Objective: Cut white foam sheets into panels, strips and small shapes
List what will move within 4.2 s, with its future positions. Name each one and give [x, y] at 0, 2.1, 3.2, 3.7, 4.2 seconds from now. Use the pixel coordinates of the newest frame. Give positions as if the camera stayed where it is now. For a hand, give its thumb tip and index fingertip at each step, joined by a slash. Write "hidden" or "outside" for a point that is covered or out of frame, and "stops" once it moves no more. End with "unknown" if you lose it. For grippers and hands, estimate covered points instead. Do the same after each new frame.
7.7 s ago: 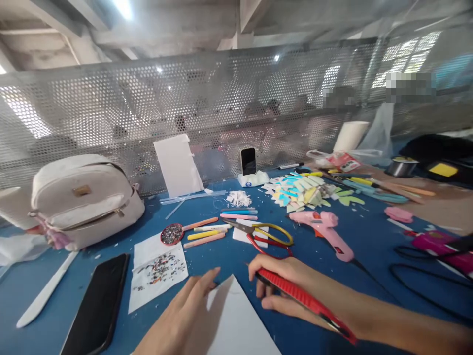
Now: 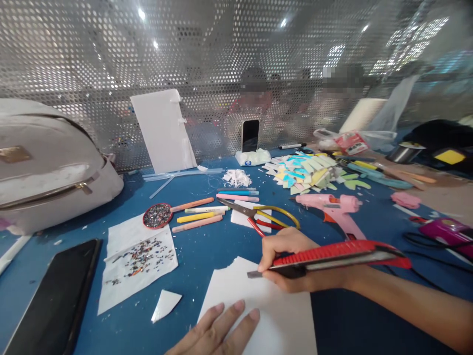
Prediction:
red utility knife: [331, 258] [290, 226] [286, 277] [277, 312] [277, 324]
large white foam sheet: hidden [281, 323] hidden [239, 309] hidden
right hand: [265, 274]/[266, 275] [226, 238]/[238, 242] [217, 264]/[226, 266] [220, 279]/[226, 282] [221, 290]/[228, 295]

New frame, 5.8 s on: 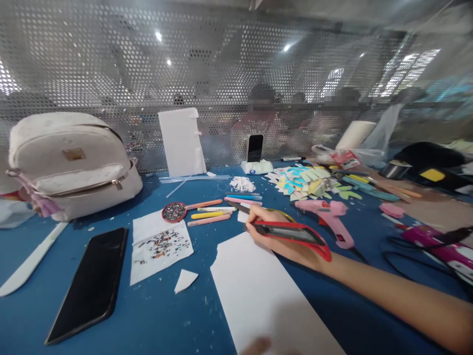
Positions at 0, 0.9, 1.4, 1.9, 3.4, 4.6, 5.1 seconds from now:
red utility knife: [288, 234] [303, 229] [284, 240] [284, 239] [282, 240] [284, 249] [286, 254]
right hand: [252, 223]/[254, 227] [254, 230]/[259, 234] [240, 233]/[246, 236] [236, 242]/[240, 243] [236, 242]/[240, 243] [243, 235]/[247, 239] [241, 238]/[249, 241]

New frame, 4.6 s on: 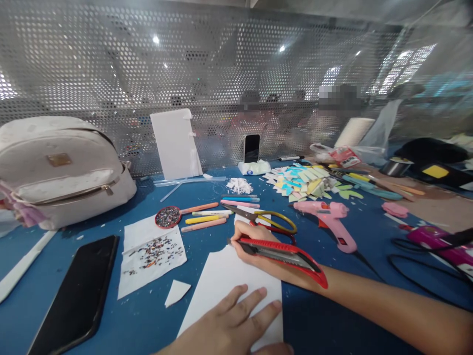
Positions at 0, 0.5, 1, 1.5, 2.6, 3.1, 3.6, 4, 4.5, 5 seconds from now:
red utility knife: [281, 255] [284, 260] [292, 260] [293, 263] hidden [294, 263] [296, 261] [299, 259] [296, 256] [294, 243]
left hand: [268, 354]/[291, 342] outside/[291, 342] outside/[293, 343] outside/[293, 343] outside/[293, 350] outside/[292, 346] [268, 354]/[292, 346] [267, 352]/[291, 344] outside/[292, 348] outside/[282, 329]

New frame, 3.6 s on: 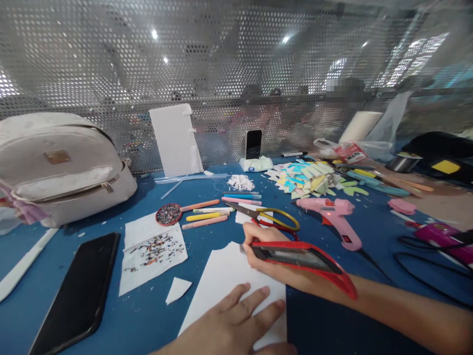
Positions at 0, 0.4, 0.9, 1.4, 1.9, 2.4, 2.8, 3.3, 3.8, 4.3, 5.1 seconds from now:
red utility knife: [299, 259] [303, 257] [299, 255] [298, 242] [299, 240] [298, 241] [339, 248] [266, 258] [264, 261] [262, 266] [268, 270]
large white foam sheet: [236, 297] [236, 297] [236, 297] [236, 296] [236, 296] [236, 296] [236, 296] [236, 305] stops
left hand: [270, 353]/[295, 345] [269, 350]/[294, 343] [269, 354]/[295, 347] outside/[284, 327] outside/[282, 329] outside/[280, 316] outside/[294, 343] outside/[295, 345] outside/[296, 345] outside/[296, 345] outside/[295, 346]
right hand: [252, 248]/[257, 250] [253, 248]/[258, 250] [255, 249]/[254, 253] [246, 246]/[253, 249] [248, 245]/[255, 249] [247, 248]/[254, 251] [249, 232]/[258, 238] [218, 251]/[222, 250] [222, 251]/[224, 251] [220, 253]/[224, 252] [221, 256]/[228, 255]

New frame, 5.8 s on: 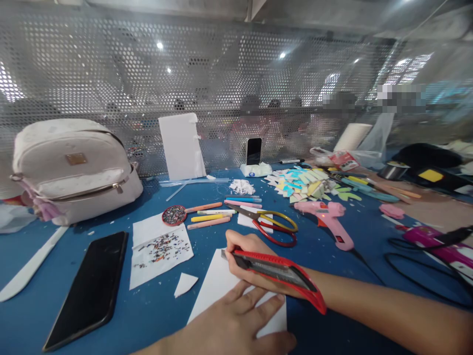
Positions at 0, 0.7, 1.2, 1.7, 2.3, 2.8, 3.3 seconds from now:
red utility knife: [277, 270] [280, 271] [285, 271] [284, 264] [280, 234] stops
right hand: [231, 257]/[237, 256] [235, 261]/[235, 259] [235, 262]/[237, 262] [235, 261]/[240, 261] [234, 240]/[243, 242] [238, 246]/[238, 246] [238, 246]/[238, 247]

